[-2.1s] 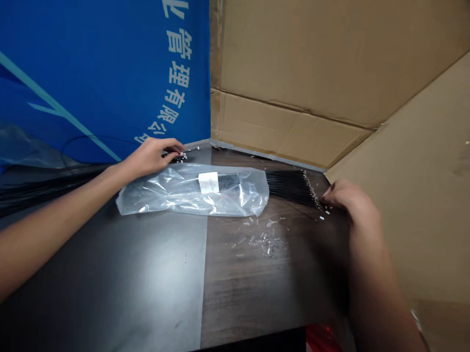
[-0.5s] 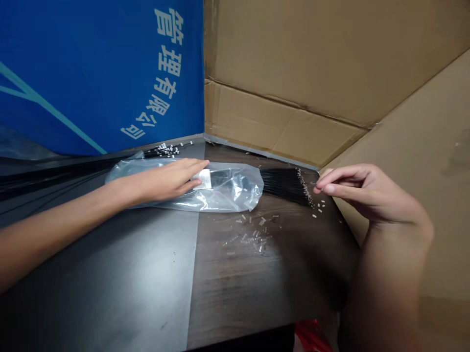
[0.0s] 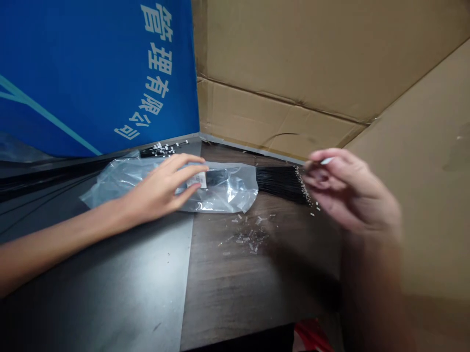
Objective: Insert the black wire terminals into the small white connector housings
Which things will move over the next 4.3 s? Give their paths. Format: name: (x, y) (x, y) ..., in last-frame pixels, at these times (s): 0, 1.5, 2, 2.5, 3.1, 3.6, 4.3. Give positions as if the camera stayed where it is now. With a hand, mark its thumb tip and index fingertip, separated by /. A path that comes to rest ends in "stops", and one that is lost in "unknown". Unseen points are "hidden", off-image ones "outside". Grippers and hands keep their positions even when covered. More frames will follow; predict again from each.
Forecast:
thin black wire with metal terminal: (278, 136) (258, 208) (261, 221) (252, 225) (262, 224) (265, 230) (264, 250)
small white connector housing: (327, 160) hidden (204, 232) (206, 230) hidden hidden (206, 237)
left hand: (201, 188)/(207, 175) (209, 245)/(214, 238) (206, 230)/(210, 232) (205, 233)/(209, 232) (207, 237)/(213, 238) (211, 244)/(216, 243) (209, 243)/(212, 231)
right hand: (327, 166)/(321, 159) (210, 243)/(203, 237) (253, 226)/(237, 208) unknown

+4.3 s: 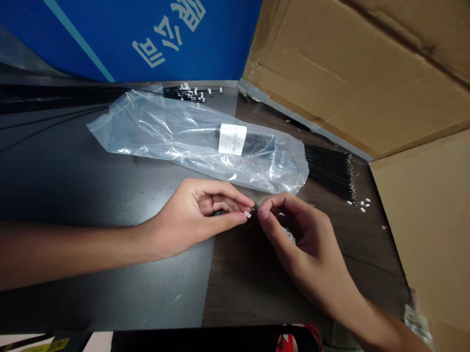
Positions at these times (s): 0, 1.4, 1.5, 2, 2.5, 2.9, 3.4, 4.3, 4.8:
left hand: (251, 221)/(257, 208) (251, 222)/(257, 217) (251, 220)/(257, 216) (251, 219)/(254, 216) (248, 221)/(254, 221) (250, 221)/(254, 225) (249, 225)/(256, 229) (249, 223)/(250, 227) (249, 224)/(249, 229)
right hand: (255, 218)/(258, 222) (251, 222)/(253, 224) (250, 222)/(253, 224) (248, 229)/(255, 228) (253, 230)/(253, 234) (254, 234)/(255, 236) (253, 236)/(256, 239) (243, 236)/(253, 235) (240, 235)/(251, 234)

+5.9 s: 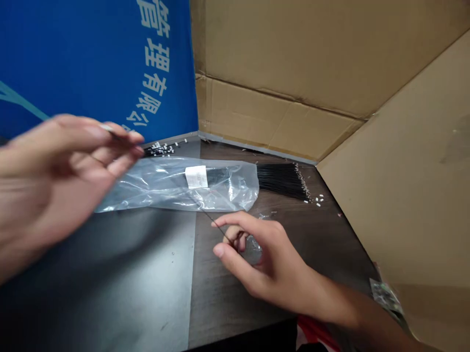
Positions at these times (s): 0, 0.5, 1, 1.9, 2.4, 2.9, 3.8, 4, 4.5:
clear plastic bag with white label: (180, 186) (176, 186) (174, 185) (173, 183) (172, 185) (170, 184) (172, 180) (172, 181) (169, 185)
right hand: (219, 250)/(214, 230) (256, 191)/(249, 190) (249, 193)/(242, 189) (248, 191)/(242, 190) (245, 191)/(242, 188) (246, 189)/(244, 190) (250, 204)/(247, 199) (240, 209)/(239, 209) (225, 223)/(223, 224)

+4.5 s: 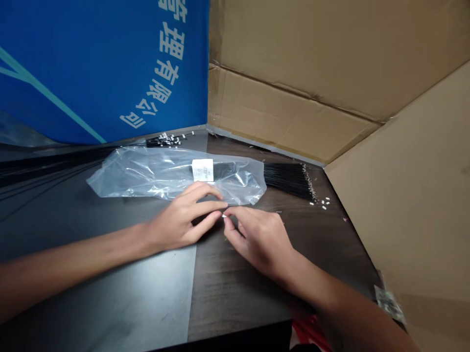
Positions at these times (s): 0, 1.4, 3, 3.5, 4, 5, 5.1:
thin black wire with metal terminal: hidden (280, 175) (260, 181) (255, 226) (281, 235) (286, 241) (286, 241)
left hand: (216, 213)/(227, 209) (216, 212)/(218, 217) (218, 216)/(224, 212) (218, 219)/(220, 216) (218, 222)/(216, 220) (218, 224)/(218, 225) (218, 224)/(219, 225)
right hand: (230, 219)/(228, 219) (306, 177)/(306, 176) (257, 207)/(253, 194) (228, 223)/(221, 220) (226, 223)/(222, 221) (225, 226)/(221, 223) (224, 228)/(221, 224)

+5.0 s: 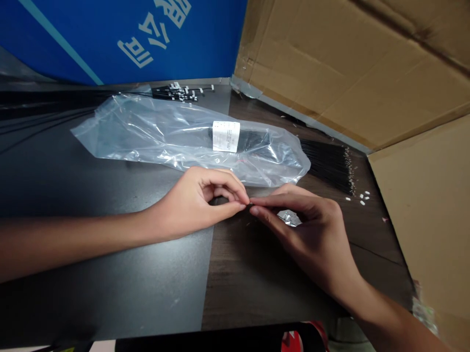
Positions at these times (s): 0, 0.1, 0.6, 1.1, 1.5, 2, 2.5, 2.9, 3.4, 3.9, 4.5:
right hand: (255, 211)/(250, 206) (255, 212)/(251, 207) (257, 214)/(255, 208) (259, 211)/(255, 211) (260, 210)/(258, 214) (255, 212)/(252, 216) (253, 219)/(256, 222) stops

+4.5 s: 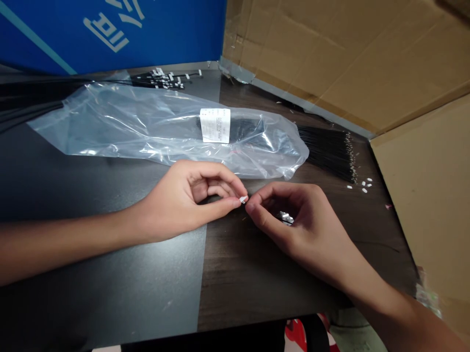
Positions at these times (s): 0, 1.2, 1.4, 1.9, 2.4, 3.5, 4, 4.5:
thin black wire with metal terminal: (358, 242) (357, 242) (357, 242) (357, 240) (354, 239) (285, 188) (73, 66) hidden
small white connector housing: (243, 199) (242, 204) (242, 206) (242, 205) (242, 208) (187, 88) outside outside
left hand: (242, 203)/(246, 199) (239, 207)/(241, 205) (239, 208)/(240, 207) (238, 208)/(241, 205) (240, 210)/(240, 209) (198, 79)/(174, 83) unknown
right hand: (246, 216)/(248, 220) (245, 220)/(249, 224) (248, 217)/(251, 224) (248, 214)/(249, 223) (245, 221)/(247, 224) (251, 229)/(242, 207) (309, 172)/(286, 174) (353, 189)/(362, 189)

